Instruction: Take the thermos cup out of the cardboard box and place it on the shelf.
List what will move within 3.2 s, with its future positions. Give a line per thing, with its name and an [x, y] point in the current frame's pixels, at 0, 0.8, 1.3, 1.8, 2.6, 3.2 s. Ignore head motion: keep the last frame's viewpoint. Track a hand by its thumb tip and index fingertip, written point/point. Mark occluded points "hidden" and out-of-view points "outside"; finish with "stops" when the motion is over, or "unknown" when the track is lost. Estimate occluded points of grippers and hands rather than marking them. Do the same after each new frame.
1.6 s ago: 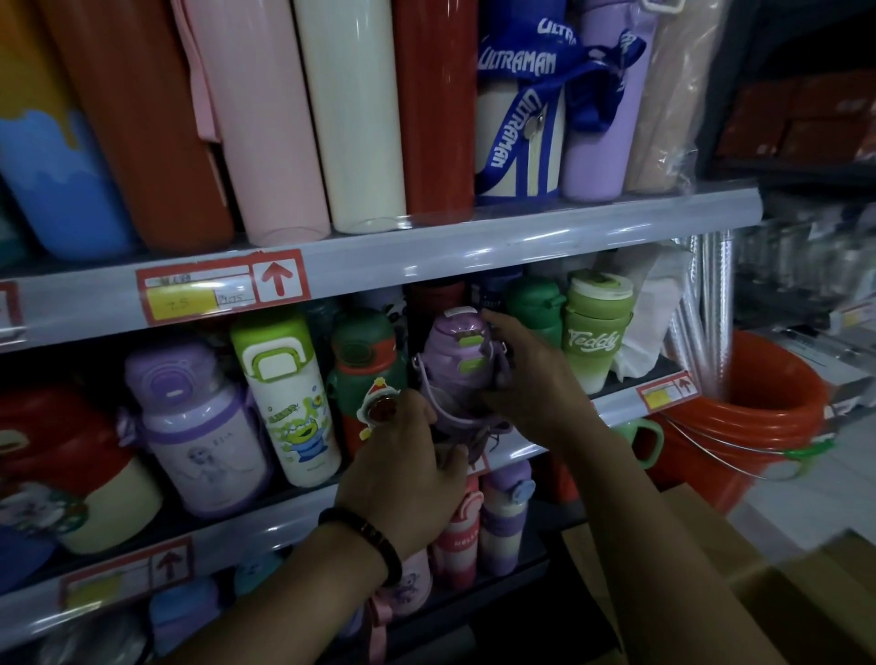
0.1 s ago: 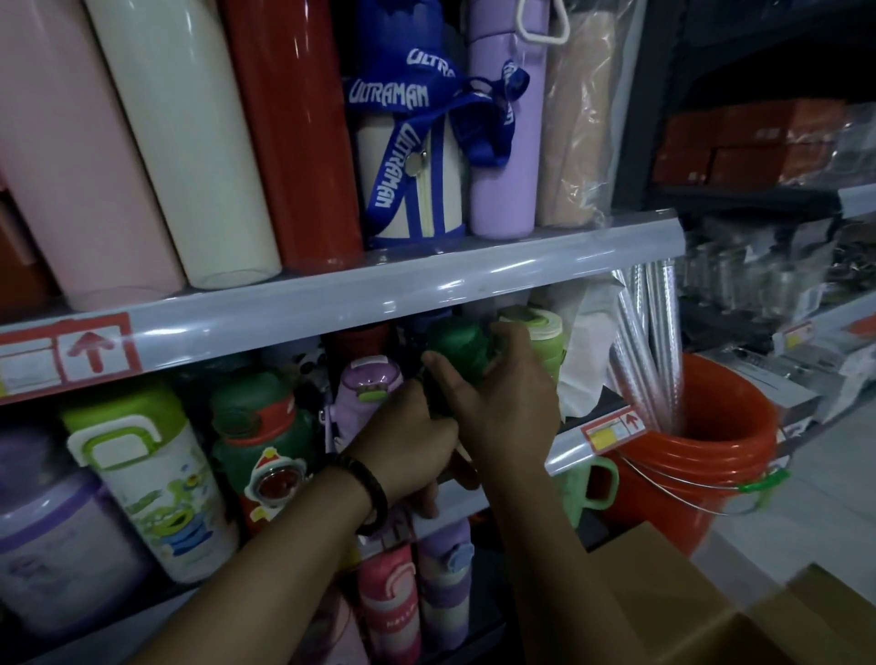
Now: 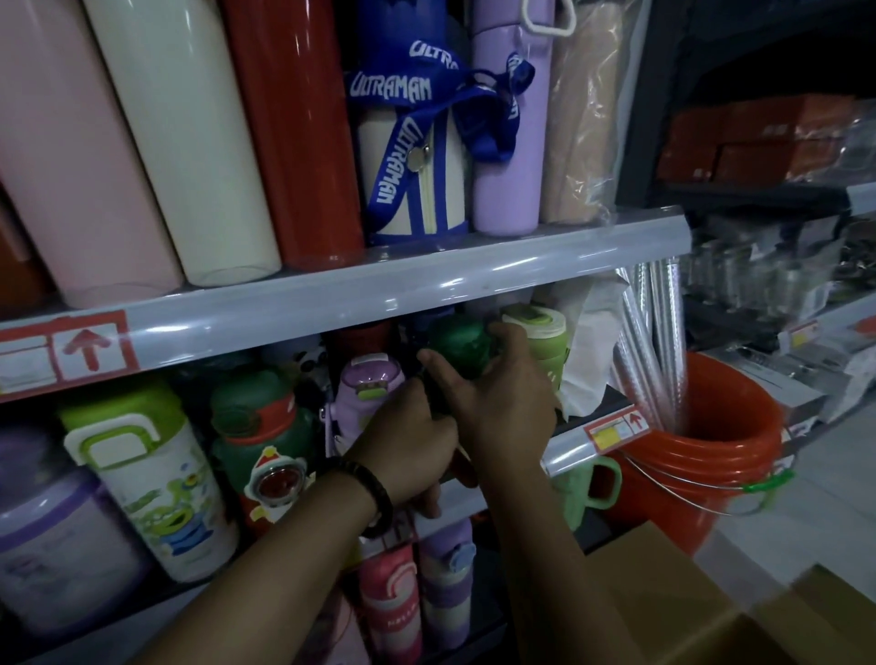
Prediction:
purple kids bottle with handle and green buttons: [367, 409] [367, 409] [367, 409] [367, 409] [367, 409] [400, 409]
dark green bottle with flower face: [463, 365] [463, 384] [459, 379] [460, 364] [465, 384] [455, 386]
left hand: [443, 417]/[473, 402] [466, 423]/[470, 376] [483, 416]/[473, 389] [457, 424]/[466, 389] [431, 409]/[412, 337] [395, 393]/[377, 357]
right hand: [425, 346]/[490, 323] [490, 336]/[482, 327] [491, 331]/[480, 327] [428, 346]/[477, 324] [478, 355]/[458, 312] [465, 363]/[447, 313]

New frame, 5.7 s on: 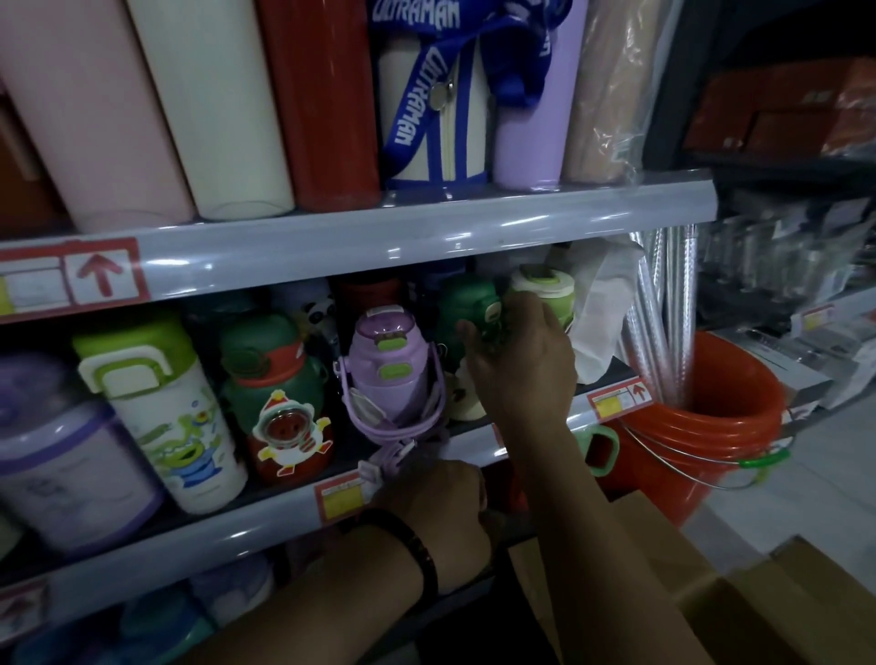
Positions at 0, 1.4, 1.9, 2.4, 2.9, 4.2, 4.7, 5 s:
light green Teddy cup: [550, 302] [550, 302] [559, 320] [559, 325] [558, 327] [546, 334] [545, 330] [554, 315]
left hand: [499, 515]/[475, 507] [551, 421]/[535, 360] [566, 409]/[557, 344] [565, 412]/[554, 377] [556, 414]/[557, 364] [554, 440]/[544, 377] [564, 434]/[566, 408] [596, 389]/[598, 363]
right hand: [463, 322]/[502, 308] [553, 330]/[587, 314] [537, 341]/[563, 315] [527, 347]/[554, 320] [530, 344]/[548, 319] [528, 365]/[557, 327] [532, 355]/[563, 323] [578, 323]/[605, 306]

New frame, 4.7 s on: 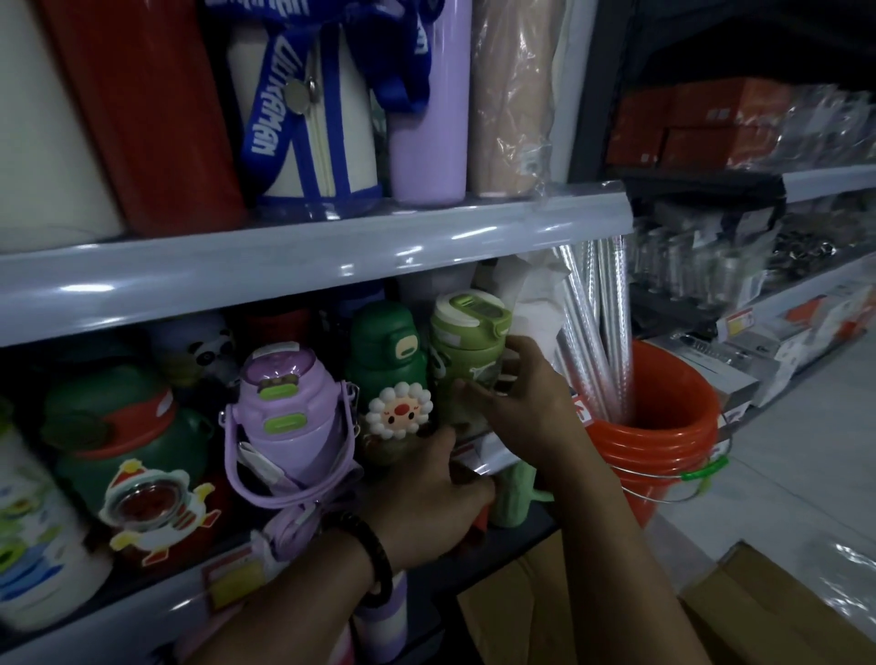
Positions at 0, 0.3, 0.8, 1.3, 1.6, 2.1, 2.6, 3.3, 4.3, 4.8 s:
light green Teddy cup: [467, 357] [456, 324] stops
beige thermos in plastic wrap: [512, 85] [512, 85] [512, 85] [512, 85] [512, 85] [530, 69] [547, 70] [546, 25] [557, 46] [551, 29]
left hand: [490, 474]/[495, 441] [513, 426]/[517, 395] [472, 262]/[472, 196] [439, 183]/[415, 41] [461, 137]/[464, 46] [487, 252]/[448, 111] [510, 119]/[483, 46] [604, 111]/[529, 6] [589, 132]/[562, 77] [557, 157]/[532, 81]
right hand: [458, 384]/[490, 346] [499, 348]/[528, 327] [502, 225]/[526, 221] outside [501, 40]/[572, 3] [473, 89]/[543, 57] [534, 116]/[557, 92] [527, 117]/[529, 103] [544, 96]/[555, 87] [507, 83]/[533, 83]

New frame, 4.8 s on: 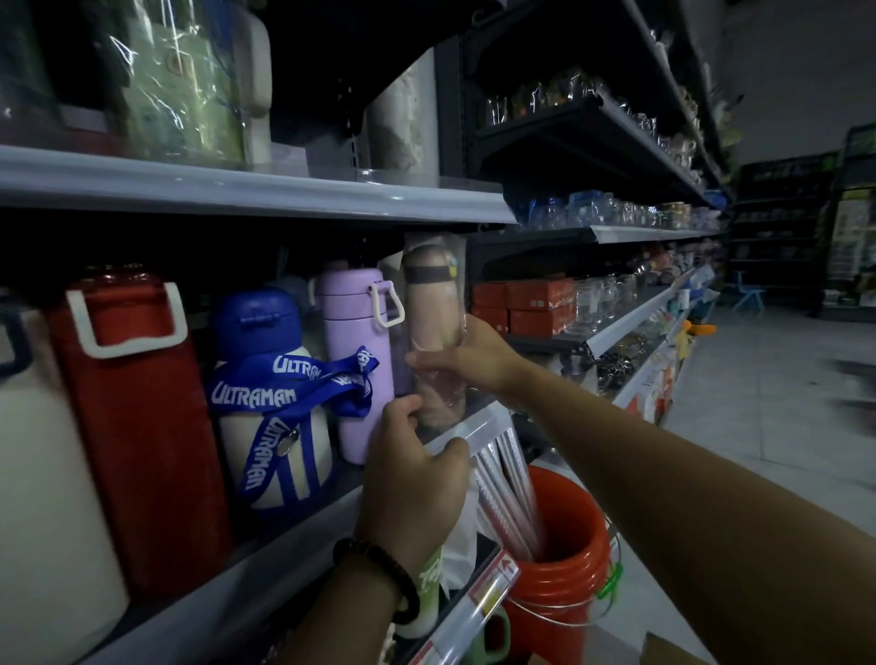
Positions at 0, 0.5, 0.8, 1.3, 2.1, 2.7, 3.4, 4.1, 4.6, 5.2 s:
beige thermos in plastic wrap: [435, 329] [437, 328] [406, 325] stops
slim lavender princess thermos: [360, 363] [360, 363] [360, 363] [360, 350] [359, 358] [349, 364] [350, 366] [352, 372] [326, 381] [177, 354]
left hand: [465, 442]/[439, 395] [456, 442]/[395, 393] [456, 462]/[372, 396] [417, 479]/[372, 419] [427, 481]/[362, 416] [427, 473]/[356, 404] [442, 474]/[371, 409] [459, 478]/[400, 408] [433, 474]/[399, 412] [354, 543]/[298, 439]
right hand: [414, 363]/[427, 349] [413, 356]/[454, 321] [439, 347]/[463, 319] [357, 405]/[394, 368] [373, 407]/[386, 359] [371, 420]/[390, 363] [369, 403]/[398, 374] [382, 399]/[418, 359] [395, 381]/[418, 354] [321, 418]/[318, 376]

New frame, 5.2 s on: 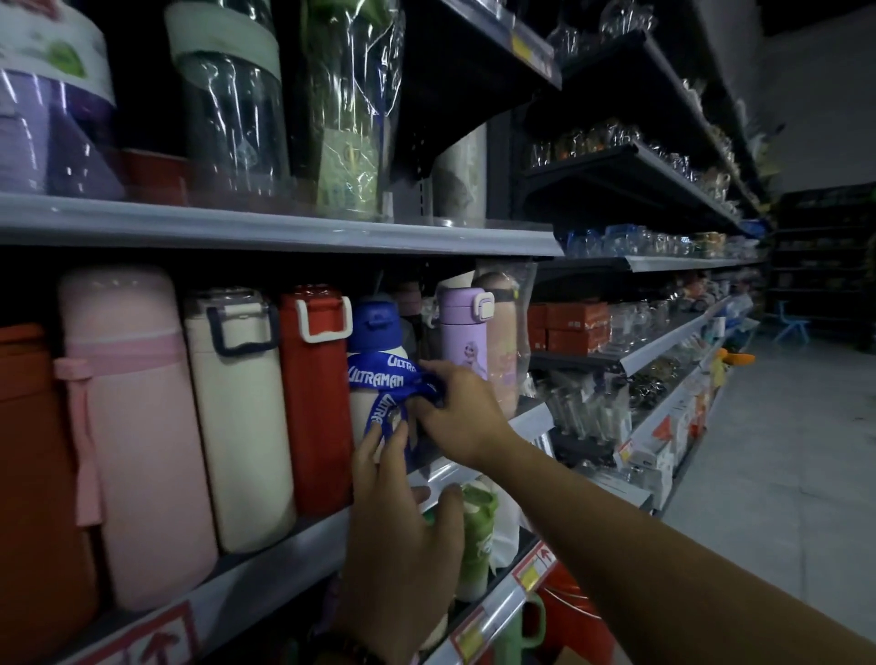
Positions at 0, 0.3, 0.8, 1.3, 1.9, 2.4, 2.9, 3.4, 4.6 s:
blue and white Ultraman bottle: [381, 381] [382, 382] [395, 384] [390, 375] [398, 374] [402, 341] [403, 342] [401, 376] [413, 375]
left hand: [452, 484]/[412, 410] [454, 491]/[408, 416] [461, 484]/[410, 416] [462, 463]/[393, 372] [466, 470]/[426, 405] [457, 476]/[399, 404] [450, 489]/[418, 420] [461, 468]/[407, 397] [469, 462]/[438, 400]
right hand: [417, 400]/[413, 370] [429, 395]/[425, 386] [429, 379]/[440, 380] [414, 405]/[424, 392] [385, 373]/[411, 363] [363, 385]/[382, 364] [359, 382]/[361, 374] [422, 330]/[445, 323] [417, 310]/[442, 308]

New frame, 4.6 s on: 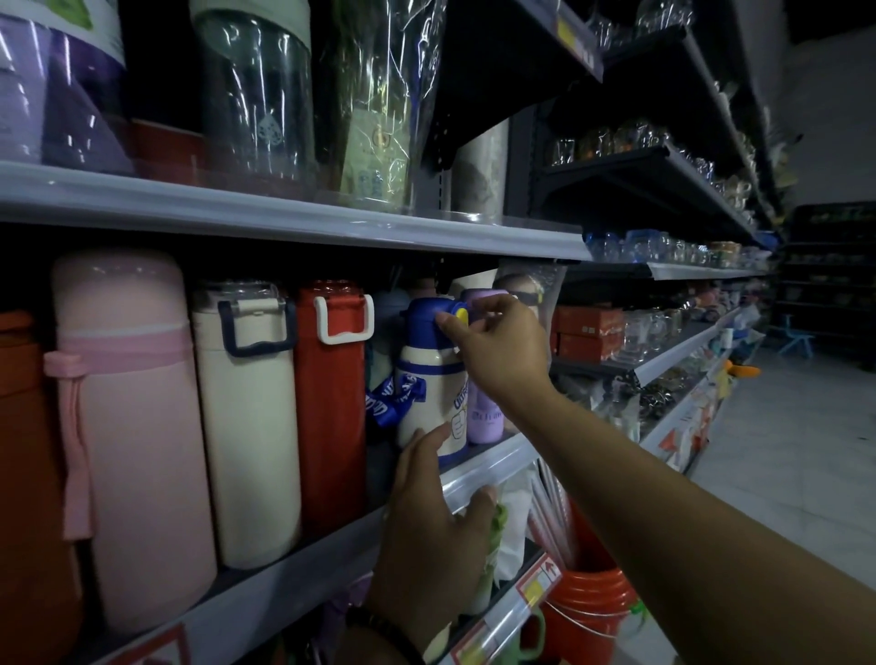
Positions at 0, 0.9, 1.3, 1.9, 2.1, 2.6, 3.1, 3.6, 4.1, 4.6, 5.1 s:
red thermos with white handle: [333, 407] [337, 378] [349, 389] [360, 391] [360, 394] [357, 390] [376, 387] [382, 386] [366, 373] stops
cream thermos with navy handle: [248, 424] [248, 424] [248, 424] [248, 424] [248, 424] [248, 424] [248, 424] [248, 424] [248, 424] [256, 407] [266, 407]
left hand: [492, 482]/[460, 411] [410, 554]/[360, 445] [416, 555]/[377, 452] [409, 561]/[377, 455] [408, 559]/[361, 448] [425, 538]/[362, 439] [433, 538]/[371, 442] [430, 540]/[374, 452] [377, 548]/[366, 492] [318, 591]/[273, 474] [325, 587]/[266, 479]
right hand: [440, 311]/[466, 311] [343, 427]/[336, 394] [321, 423]/[348, 392] [323, 434]/[371, 402] [350, 444]/[372, 413] [345, 444]/[378, 406] [369, 442]/[407, 402] [376, 440]/[418, 408] [352, 426]/[360, 403] [280, 445]/[273, 398] [248, 446]/[273, 410]

